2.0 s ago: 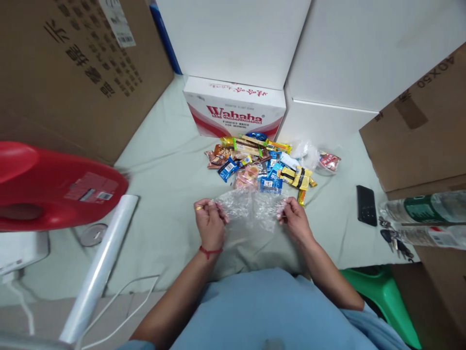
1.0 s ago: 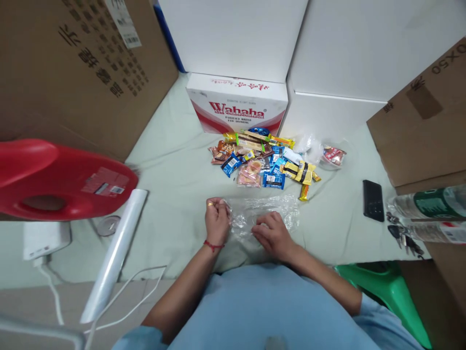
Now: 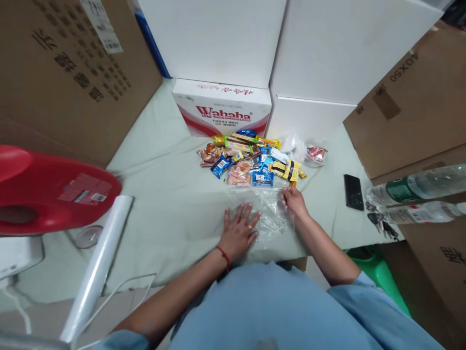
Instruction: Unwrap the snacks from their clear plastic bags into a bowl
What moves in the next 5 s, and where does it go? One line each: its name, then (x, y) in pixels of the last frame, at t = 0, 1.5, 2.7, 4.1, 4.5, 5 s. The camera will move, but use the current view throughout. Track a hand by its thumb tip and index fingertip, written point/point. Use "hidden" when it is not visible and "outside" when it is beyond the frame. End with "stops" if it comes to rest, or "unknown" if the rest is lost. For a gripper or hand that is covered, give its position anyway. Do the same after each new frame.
clear plastic wrap sheet: (262, 219) (251, 227) (253, 225) (250, 235) (247, 235) (244, 235)
pink snack packet: (242, 168) (237, 171) (300, 195) (251, 211) stops
left hand: (256, 230)/(260, 214) (239, 224)/(242, 207) (238, 223)/(241, 207) (227, 220)/(230, 204) unknown
right hand: (281, 186)/(284, 190) (243, 170)/(248, 161) (299, 200)/(300, 193) (251, 217)/(251, 201) (260, 219)/(259, 209) (252, 227)/(253, 211)

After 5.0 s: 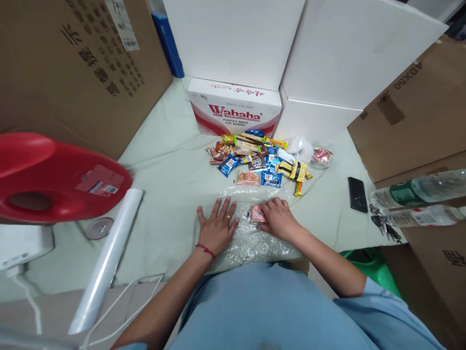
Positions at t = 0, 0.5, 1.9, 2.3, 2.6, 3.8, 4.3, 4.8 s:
clear plastic wrap sheet: (251, 233) (250, 226) (247, 236) (252, 233) (251, 225) (243, 206) (248, 207) (248, 215)
pink snack packet: (259, 213) (276, 208) (254, 218) (256, 217) (256, 217) (258, 213) (258, 214) (254, 215)
left hand: (236, 219)/(237, 202) (236, 218)/(235, 201) (228, 218)/(231, 199) (216, 255)/(231, 239) (217, 229)/(223, 225) (239, 234)/(253, 221) (245, 223)/(254, 213) (221, 213)/(229, 208)
right hand: (260, 226)/(260, 210) (276, 214)/(273, 205) (254, 233)/(252, 208) (282, 254)/(277, 247) (282, 223)/(282, 228) (260, 199)/(255, 199) (257, 194)/(255, 194) (259, 225)/(247, 225)

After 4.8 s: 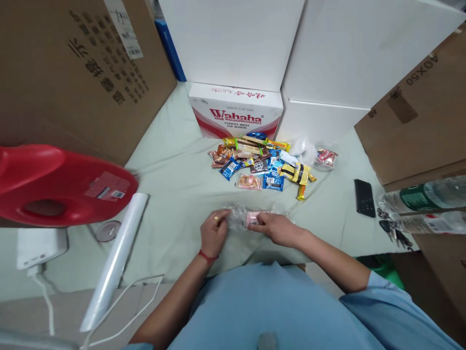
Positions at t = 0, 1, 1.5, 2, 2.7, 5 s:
clear plastic wrap sheet: (249, 219) (270, 216) (267, 216) (271, 216) (268, 215) (327, 157)
pink snack packet: (255, 220) (262, 214) (257, 217) (256, 215) (256, 215) (325, 160)
left hand: (223, 217)/(230, 212) (256, 224)/(263, 223) (258, 233)/(266, 225) stops
right hand: (261, 230)/(249, 229) (260, 234)/(251, 233) (278, 204)/(285, 196) (299, 212)/(297, 214) (281, 215)/(282, 220) (331, 158)/(331, 153)

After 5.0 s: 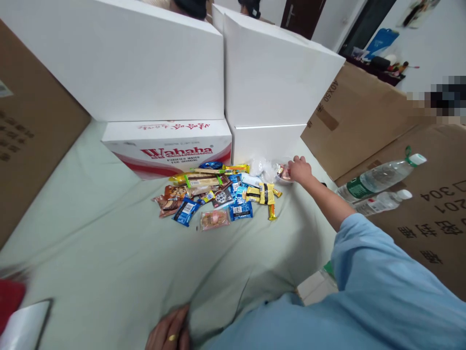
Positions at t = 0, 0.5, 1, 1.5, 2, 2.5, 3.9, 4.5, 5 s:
clear plastic wrap sheet: hidden (257, 166) (266, 164) (246, 234) (245, 240) (241, 244) (237, 246) (228, 241) (224, 254)
right hand: (290, 170)/(289, 165) (263, 162)/(257, 162) (270, 160)/(272, 163) (250, 238)/(256, 239) (250, 233)/(254, 236) (248, 241)/(251, 239) (249, 234)/(253, 226) (264, 232)/(264, 230) (245, 283)/(237, 287)

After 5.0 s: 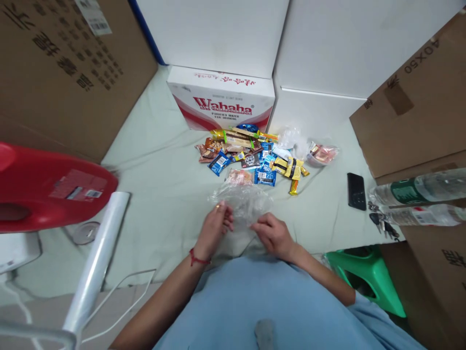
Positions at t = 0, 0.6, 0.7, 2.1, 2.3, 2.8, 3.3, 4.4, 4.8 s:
clear plastic wrap sheet: (243, 204) (243, 212) (244, 215) (250, 215) (249, 216) (246, 218) (255, 217) (249, 221) (246, 223)
dark brown snack packet: (250, 159) (250, 159) (250, 159) (250, 159) (250, 159) (250, 159) (250, 159) (253, 158) (269, 175)
left hand: (227, 203)/(231, 211) (239, 218)/(240, 220) (238, 220)/(239, 221) (216, 230)/(227, 211) (218, 222)/(223, 207) (226, 223)/(220, 199) (235, 213)/(238, 199) (229, 229)/(232, 205) (222, 219)/(233, 200)
right hand: (256, 231)/(248, 232) (259, 201)/(262, 193) (254, 204)/(258, 198) (277, 202)/(282, 209) (280, 209)/(285, 214) (270, 222)/(265, 218) (234, 254)/(231, 246) (254, 161)/(259, 161) (274, 175)/(274, 170)

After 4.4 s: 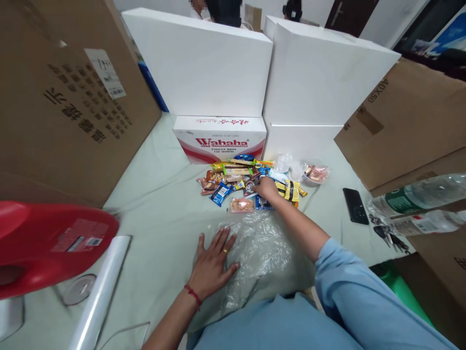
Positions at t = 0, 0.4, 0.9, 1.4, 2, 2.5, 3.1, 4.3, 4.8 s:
clear plastic wrap sheet: (255, 251) (252, 253) (244, 259) (238, 258) (241, 254) (248, 255) (249, 254) (248, 253) (240, 256)
dark brown snack packet: (253, 184) (269, 200) (244, 241) (242, 251) (246, 254) stops
red snack packet: hidden hidden hidden hidden hidden hidden hidden (254, 186) (245, 258)
long green-edged snack packet: (237, 171) (237, 171) (237, 171) (237, 171) (237, 171) (237, 171) (236, 173) hidden (256, 189)
left hand: (235, 263)/(236, 235) (227, 252)/(237, 229) (229, 252)/(234, 231) (210, 249)/(222, 225) (226, 237)/(230, 222) stops
right hand: (254, 187)/(258, 186) (275, 200)/(274, 195) (248, 255)/(242, 236) (248, 260)/(239, 249) (251, 261)/(243, 249) (268, 195)/(267, 187) (240, 179)/(234, 165) (253, 183)/(248, 178) (242, 248)/(241, 244)

